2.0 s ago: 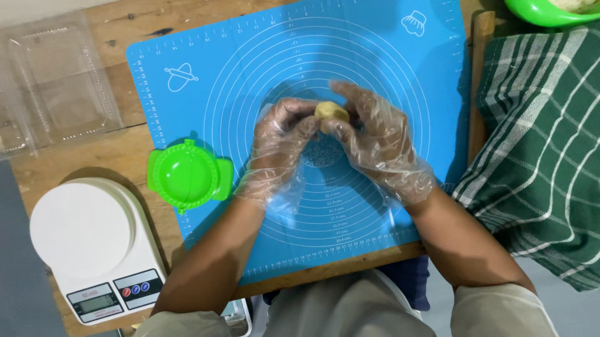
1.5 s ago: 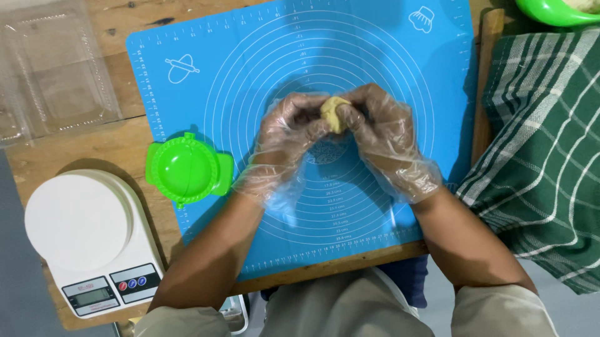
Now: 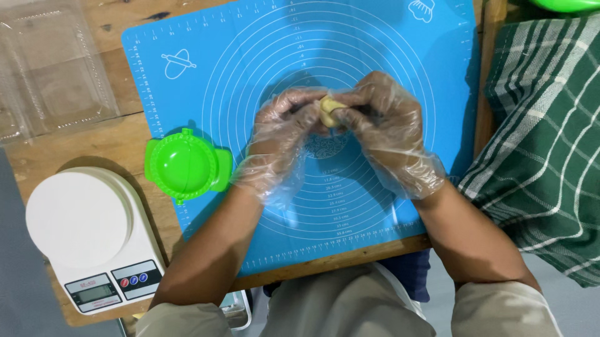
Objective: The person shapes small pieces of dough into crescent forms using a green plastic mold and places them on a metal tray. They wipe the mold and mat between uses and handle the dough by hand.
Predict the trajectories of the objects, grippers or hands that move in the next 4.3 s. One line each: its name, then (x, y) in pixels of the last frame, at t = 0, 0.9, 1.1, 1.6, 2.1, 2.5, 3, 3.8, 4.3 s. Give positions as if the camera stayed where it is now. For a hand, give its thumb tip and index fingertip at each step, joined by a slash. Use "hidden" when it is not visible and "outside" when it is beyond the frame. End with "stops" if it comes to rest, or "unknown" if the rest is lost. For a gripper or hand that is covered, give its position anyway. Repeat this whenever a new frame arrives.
left hand: (319, 112)/(325, 95) (331, 122)/(327, 92) (330, 125)/(326, 97) (332, 122)/(321, 87) (326, 117)/(321, 95) (317, 110)/(308, 97) (324, 114)/(319, 92) (328, 114)/(326, 96) (322, 111)/(313, 88)
right hand: (335, 110)/(340, 106) (331, 109)/(331, 97) (341, 101)/(340, 95) (343, 99)/(342, 91) (340, 103)/(343, 100) (328, 115)/(324, 93) (332, 106)/(337, 98) (334, 105)/(331, 90) (333, 105)/(335, 83)

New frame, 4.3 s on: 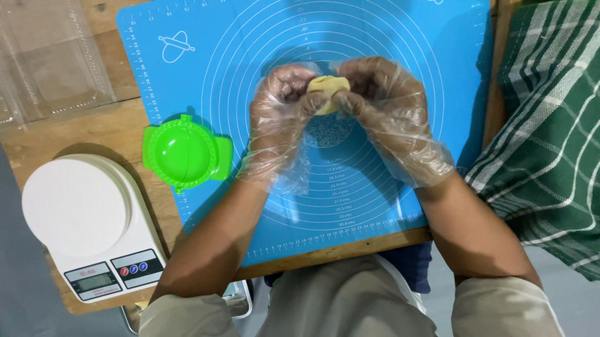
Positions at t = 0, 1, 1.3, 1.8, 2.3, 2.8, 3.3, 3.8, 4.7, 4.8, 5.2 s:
small yellow dough piece: (328, 93) (328, 98) (334, 98) (333, 94) (334, 99) (329, 86) (330, 92) (333, 91) (331, 83) (327, 86) (333, 105)
left hand: (326, 100)/(318, 75) (328, 104)/(323, 69) (327, 100)/(325, 80) (330, 105)/(327, 84) (327, 101)/(328, 89) (320, 94)/(317, 79) (322, 99)/(316, 87) (317, 101)/(323, 89) (331, 104)/(318, 78) (328, 96)/(318, 79) (323, 96)/(322, 87)
right hand: (339, 93)/(341, 69) (330, 101)/(335, 90) (345, 92)/(345, 89) (342, 94)/(337, 89) (342, 94)/(340, 88) (350, 84)/(347, 74) (332, 95)/(332, 88) (337, 87)/(338, 76) (336, 95)/(342, 78) (334, 102)/(340, 81) (337, 87)/(339, 87)

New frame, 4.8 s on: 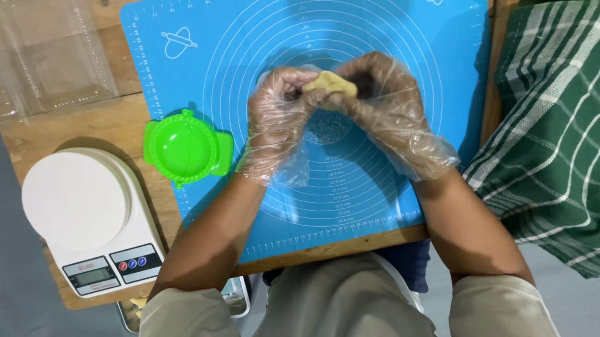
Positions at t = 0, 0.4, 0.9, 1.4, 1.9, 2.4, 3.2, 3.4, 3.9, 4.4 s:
small yellow dough piece: (329, 84) (334, 103) (329, 96) (332, 95) (333, 98) (332, 99) (345, 71) (325, 79) (327, 81) (328, 86)
left hand: (330, 94)/(320, 77) (324, 94)/(323, 85) (337, 108)/(321, 72) (331, 100)/(322, 75) (322, 93)/(323, 78) (330, 100)/(324, 76) (330, 89)/(324, 78) (332, 90)/(323, 81) (324, 85)/(316, 59) (326, 86)/(317, 58)
right hand: (336, 100)/(342, 80) (338, 86)/(340, 85) (340, 81)/(347, 78) (343, 81)/(347, 75) (339, 82)/(344, 77) (342, 89)/(339, 81) (362, 73)/(371, 68) (343, 86)/(350, 74) (344, 79)/(343, 80) (345, 82)/(341, 81)

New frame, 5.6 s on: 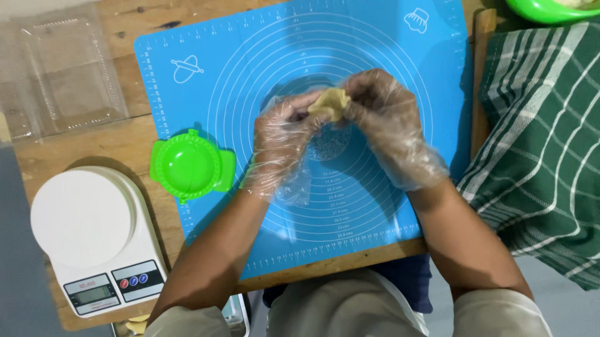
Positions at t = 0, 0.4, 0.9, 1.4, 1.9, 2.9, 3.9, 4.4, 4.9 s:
left hand: (329, 117)/(325, 91) (325, 115)/(331, 93) (319, 105)/(316, 98) (327, 110)/(329, 96) (330, 118)/(326, 98) (326, 116)/(326, 94) (325, 116)/(323, 105) (326, 109)/(325, 102) (331, 116)/(327, 101)
right hand: (338, 104)/(343, 87) (338, 112)/(343, 91) (325, 124)/(330, 93) (335, 121)/(334, 108) (339, 120)/(333, 103) (330, 132)/(330, 99) (335, 119)/(333, 100) (335, 119)/(337, 98) (332, 118)/(337, 95)

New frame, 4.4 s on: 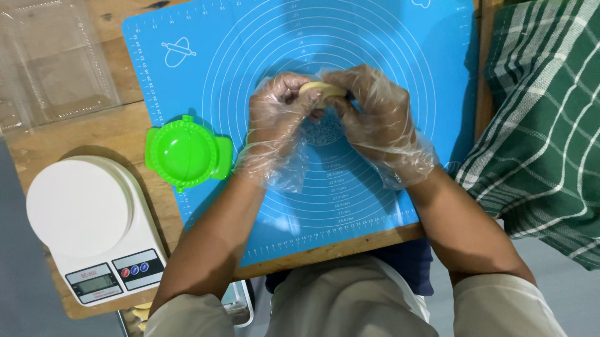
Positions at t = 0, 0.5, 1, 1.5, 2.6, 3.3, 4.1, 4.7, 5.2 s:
left hand: (319, 90)/(318, 83) (324, 96)/(320, 81) (333, 104)/(326, 89) (323, 98)/(320, 85) (319, 95)/(322, 81) (317, 93)/(321, 85) (317, 98)/(317, 90) (332, 107)/(323, 85) (325, 100)/(320, 84)
right hand: (329, 99)/(329, 76) (325, 98)/(329, 73) (330, 93)/(332, 80) (331, 102)/(332, 77) (338, 94)/(335, 81) (335, 98)/(340, 75) (339, 97)/(342, 81) (336, 94)/(341, 75) (335, 97)/(337, 83)

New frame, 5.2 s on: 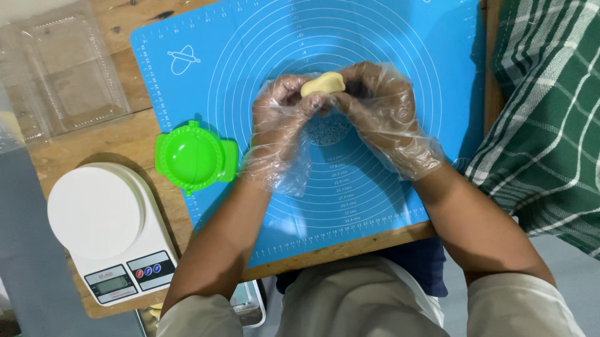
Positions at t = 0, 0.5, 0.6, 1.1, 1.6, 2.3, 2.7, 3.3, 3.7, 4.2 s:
small yellow dough piece: (323, 84) (323, 89) (324, 93) (320, 91) (325, 91) (329, 88) (327, 93) (321, 96) (326, 96) (331, 90)
right hand: (331, 96)/(333, 81) (329, 96)/(329, 84) (334, 89)/(330, 82) (326, 99)/(327, 82) (322, 107)/(327, 84) (339, 88)/(333, 87) (329, 97)/(332, 89) (326, 101)/(330, 92) (331, 94)/(332, 89) (343, 80)/(342, 76)

